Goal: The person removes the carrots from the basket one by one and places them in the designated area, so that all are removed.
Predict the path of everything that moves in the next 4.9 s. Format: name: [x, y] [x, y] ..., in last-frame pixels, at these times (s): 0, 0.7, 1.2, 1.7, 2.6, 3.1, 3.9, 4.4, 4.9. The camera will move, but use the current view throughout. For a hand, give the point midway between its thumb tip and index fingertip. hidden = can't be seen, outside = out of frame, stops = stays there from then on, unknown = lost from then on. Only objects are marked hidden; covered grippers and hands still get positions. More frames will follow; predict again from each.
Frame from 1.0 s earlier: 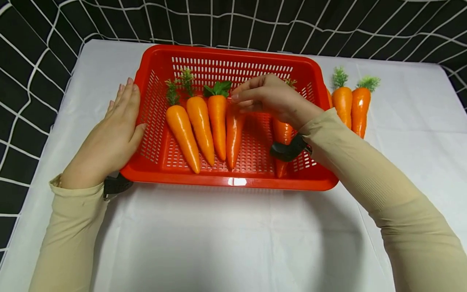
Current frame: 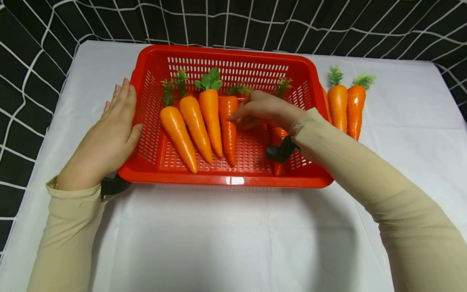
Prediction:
dark orange carrot with feathery top: [229, 127] [227, 123] [224, 114] [225, 99] [229, 91] [250, 78] [331, 98] [382, 117] [390, 128]
right hand: [243, 121] [231, 118] [231, 110] [232, 97] [234, 94] [252, 76] [325, 97] [373, 111] [383, 121]

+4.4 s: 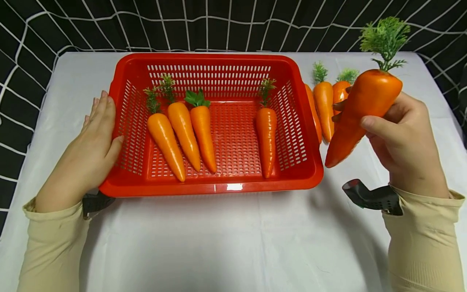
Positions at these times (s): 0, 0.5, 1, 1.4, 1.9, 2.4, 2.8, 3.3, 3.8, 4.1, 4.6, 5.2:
dark orange carrot with feathery top: [363, 113] [372, 123] [389, 116] [392, 113] [368, 111] [364, 113] [361, 110] [352, 113] stops
right hand: [354, 107] [366, 115] [382, 112] [373, 122] [362, 117] [359, 117] [359, 116] [364, 116] [366, 116] [366, 116] [368, 121] [359, 99]

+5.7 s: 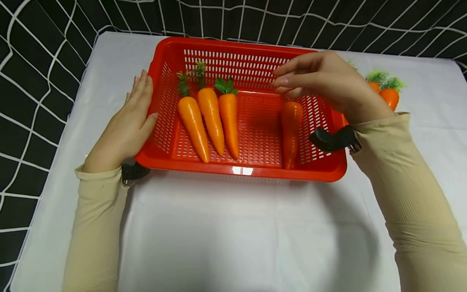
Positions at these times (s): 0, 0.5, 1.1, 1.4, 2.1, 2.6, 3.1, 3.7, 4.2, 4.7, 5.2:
orange carrot with broad leaves: [230, 123] [230, 123] [227, 121] [221, 119] [225, 104] [244, 99] [276, 108] [324, 117] [396, 130] [381, 159] [362, 166]
right hand: [284, 86] [248, 105] [237, 117] [229, 114] [232, 100] [250, 94] [279, 104] [327, 114] [393, 126] [382, 150] [361, 156]

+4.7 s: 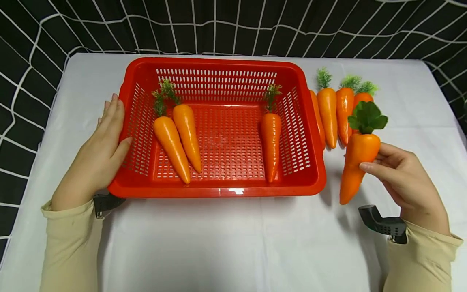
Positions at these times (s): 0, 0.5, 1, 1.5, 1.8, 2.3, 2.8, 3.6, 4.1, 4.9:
orange carrot with broad leaves: [357, 165] [342, 170] [338, 167] [338, 176] [334, 177] [328, 180] [327, 178] [329, 191] stops
right hand: [359, 154] [341, 160] [338, 158] [337, 165] [337, 177] [335, 181] [334, 177] [348, 156] [335, 130] [285, 113]

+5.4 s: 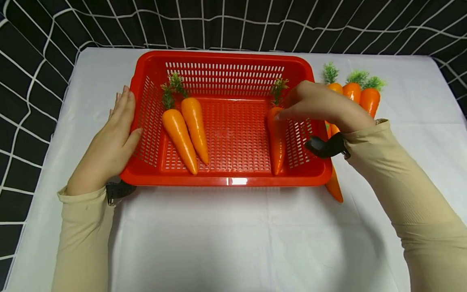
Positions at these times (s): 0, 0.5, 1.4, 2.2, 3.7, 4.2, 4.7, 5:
dark orange carrot with feathery top: [277, 137] [243, 141] [232, 147] [233, 149] [227, 117] [250, 104] [283, 110] [309, 113]
right hand: [285, 122] [260, 129] [245, 138] [241, 146] [238, 118] [259, 108] [290, 113] [313, 118]

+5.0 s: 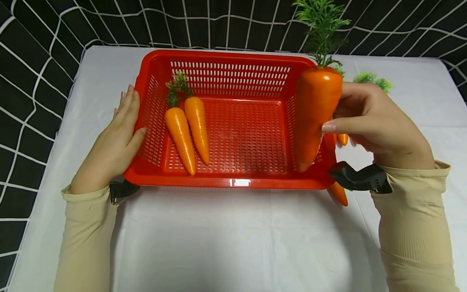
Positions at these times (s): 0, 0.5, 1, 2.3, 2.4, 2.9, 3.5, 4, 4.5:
dark orange carrot with feathery top: [315, 114] [345, 123] [390, 141] [352, 169] [352, 169] [350, 170] [350, 173] stops
right hand: [320, 120] [347, 128] [385, 141] [353, 163] [353, 162] [352, 162] [353, 166] [356, 166] [360, 164]

